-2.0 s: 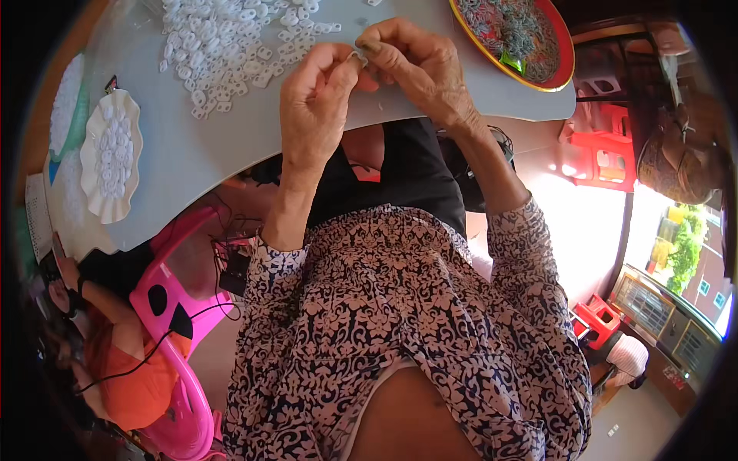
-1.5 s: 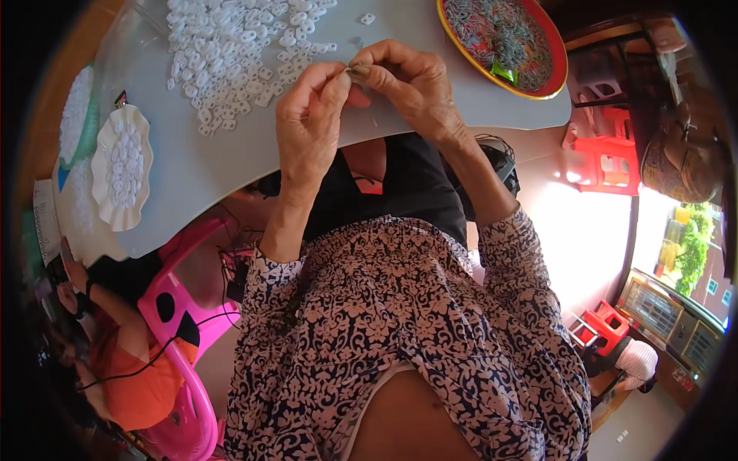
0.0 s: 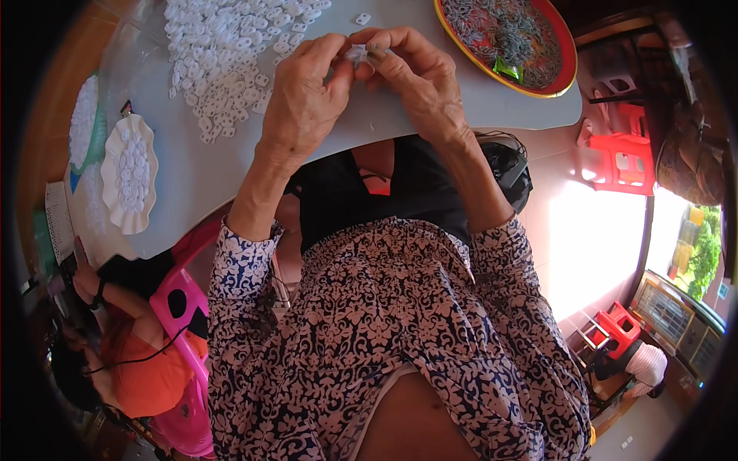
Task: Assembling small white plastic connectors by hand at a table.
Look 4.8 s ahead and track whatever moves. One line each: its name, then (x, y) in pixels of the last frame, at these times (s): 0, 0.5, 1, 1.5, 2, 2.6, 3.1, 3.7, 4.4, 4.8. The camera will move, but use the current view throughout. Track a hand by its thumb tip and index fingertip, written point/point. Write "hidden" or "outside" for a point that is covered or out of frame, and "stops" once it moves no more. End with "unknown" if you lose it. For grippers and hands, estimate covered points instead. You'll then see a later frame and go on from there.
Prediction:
flat white plastic connector plate: (367, 58) (370, 62) (370, 57) (363, 62) (357, 68) (357, 67) (358, 75) (363, 73) (363, 70) (370, 60)
oval white plastic connector cap: (356, 53) (362, 62) (349, 41) (358, 42) (360, 53) (359, 57) (359, 65) (364, 69) (363, 68) (370, 58)
left hand: (346, 60)/(344, 47) (349, 66)/(352, 73) (332, 45)/(348, 43) (345, 47)/(357, 46) (344, 50)/(347, 64) (344, 58)/(340, 64) (344, 72)/(338, 73) (349, 68)/(340, 74) (350, 62)/(348, 79) (351, 52)/(349, 63)
right hand: (379, 51)/(369, 51) (380, 58)/(371, 54) (368, 64)/(368, 48) unknown

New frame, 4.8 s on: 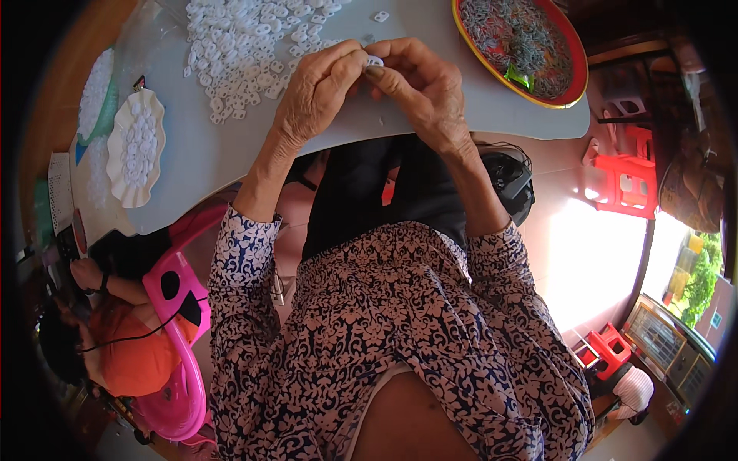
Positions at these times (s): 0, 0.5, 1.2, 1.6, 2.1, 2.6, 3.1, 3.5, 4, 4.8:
flat white plastic connector plate: hidden hidden hidden hidden hidden hidden (311, 58) (331, 68) (325, 79) (325, 81)
left hand: (356, 54)/(354, 65) (356, 63)/(348, 78) (349, 82)/(344, 97) (350, 81)/(356, 101) (363, 92)/(361, 115) (335, 86)/(343, 109) (299, 53)/(325, 68) (316, 63)/(333, 69) (321, 78)/(330, 84) (318, 79)/(328, 87)
right hand: (373, 69)/(366, 55) (364, 76)/(360, 67) outside (336, 4)/(344, 1) (326, 15)/(321, 7) (322, 24)/(323, 26) (323, 53)/(315, 46) (336, 60)/(334, 59) (364, 10)/(364, 8) (383, 41)/(378, 36)

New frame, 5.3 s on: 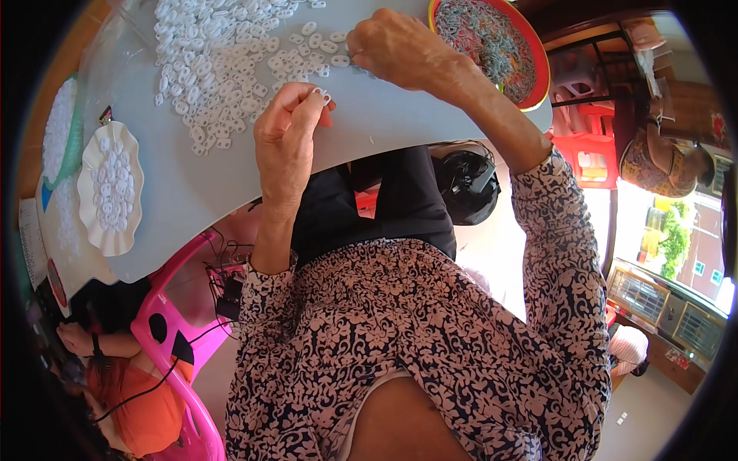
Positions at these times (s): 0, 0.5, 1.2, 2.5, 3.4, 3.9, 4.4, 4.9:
flat white plastic connector plate: (323, 96) (334, 97) (353, 93) (362, 96) (365, 81) (360, 74) (361, 81) (363, 82)
left hand: (316, 96)/(325, 102) (328, 96)/(333, 100) (350, 93)/(349, 97) (361, 98)/(360, 100) (346, 89)/(346, 89) (331, 56)/(334, 45) (344, 57)/(351, 51) (350, 63)/(345, 67)
right hand: (363, 53)/(363, 49) (361, 81)/(362, 75) (372, 83)/(363, 71) (372, 85)/(365, 91) (373, 86)/(365, 86) (370, 82)/(363, 79) (370, 81)/(368, 63) (371, 83)/(366, 60)

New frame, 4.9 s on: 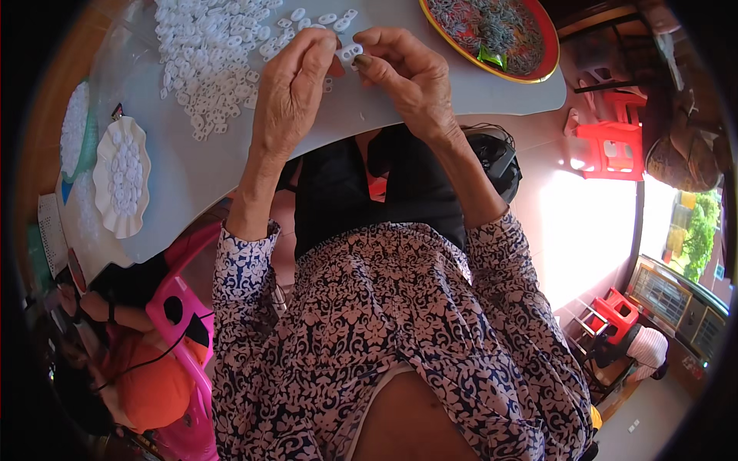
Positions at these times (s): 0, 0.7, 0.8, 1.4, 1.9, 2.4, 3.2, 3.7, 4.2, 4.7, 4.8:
flat white plastic connector plate: (355, 62) (353, 73) (352, 76) (351, 72) (349, 77) (355, 77) (346, 64) (363, 46) hidden hidden hidden
oval white plastic connector cap: (352, 51) (352, 62) (352, 66) (352, 63) (350, 69) (355, 74) (346, 61) (363, 44) hidden hidden hidden
left hand: (336, 43)/(335, 48) (340, 54)/(337, 69) (338, 58)/(336, 72) (342, 58)/(339, 68) (338, 62)/(341, 68) (342, 65)/(346, 71) (335, 59)/(334, 70) (328, 71)/(332, 85) (280, 80)/(304, 97) (294, 71)/(313, 93) (292, 72)/(311, 93)
right hand: (363, 62)/(357, 40) (347, 86)/(345, 55) (348, 88)/(345, 57) (355, 80)/(348, 52) (345, 90)/(348, 64) (344, 89)/(358, 69) (352, 70)/(347, 56) (375, 41)/(372, 35) outside (293, 16)/(289, 18) (293, 15)/(289, 17)

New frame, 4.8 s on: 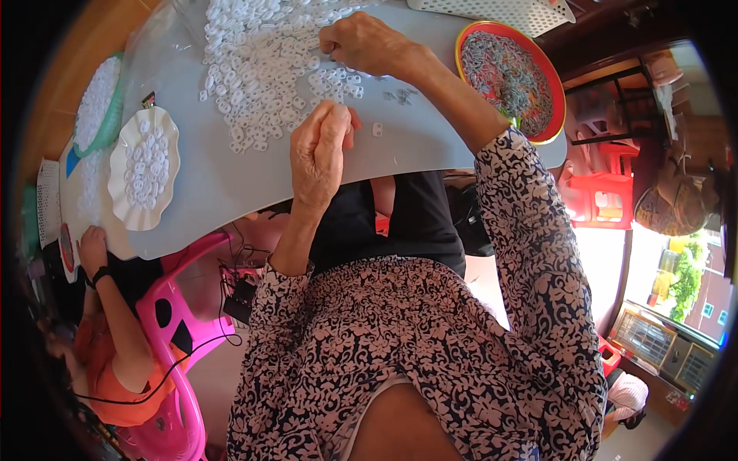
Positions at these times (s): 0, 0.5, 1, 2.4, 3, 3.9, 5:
flat white plastic connector plate: hidden hidden hidden (359, 112) (362, 111) (378, 129) (382, 129)
left hand: (340, 108)/(350, 130) (342, 106)/(351, 130) (340, 104)/(349, 122) (351, 110)/(356, 113) (353, 108)/(358, 113) (374, 122)/(372, 126) (378, 125)/(377, 127)
right hand: (337, 50)/(332, 50) (341, 56)/(336, 51) (335, 64)/(332, 56) (394, 87)/(396, 83) (399, 86)/(403, 84) (391, 116)/(384, 111) (387, 123)/(384, 122)

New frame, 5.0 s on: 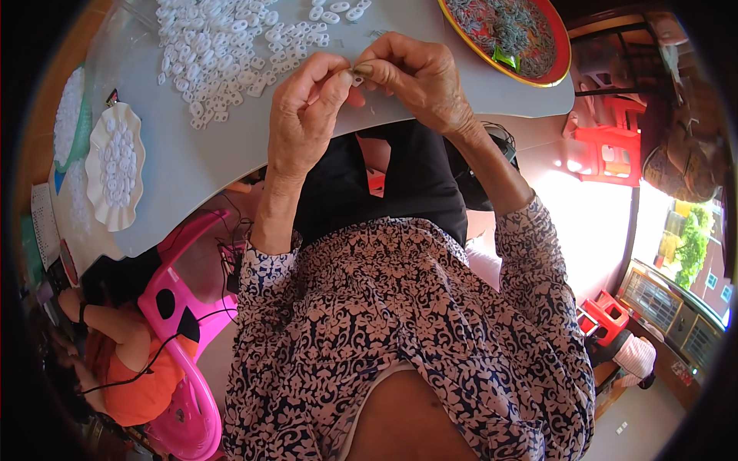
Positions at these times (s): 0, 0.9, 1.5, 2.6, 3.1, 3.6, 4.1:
flat white plastic connector plate: (356, 77) (355, 67) (349, 70) (363, 51) (365, 53) (361, 58) (360, 58)
oval white plastic connector cap: hidden hidden hidden (360, 15) (358, 33) (357, 36) (361, 45)
left hand: (350, 73)/(351, 76) (355, 73)/(359, 71) (316, 28)/(319, 19) (347, 21)/(342, 24) (347, 28)/(353, 44) (348, 35)/(337, 50) (354, 40)/(339, 52)
right hand: (361, 69)/(359, 69) (363, 62)/(362, 64) (359, 63)/(359, 64) (369, 52)/(365, 48) (374, 50)/(370, 26) (367, 61)/(366, 29) (367, 61)/(366, 29)

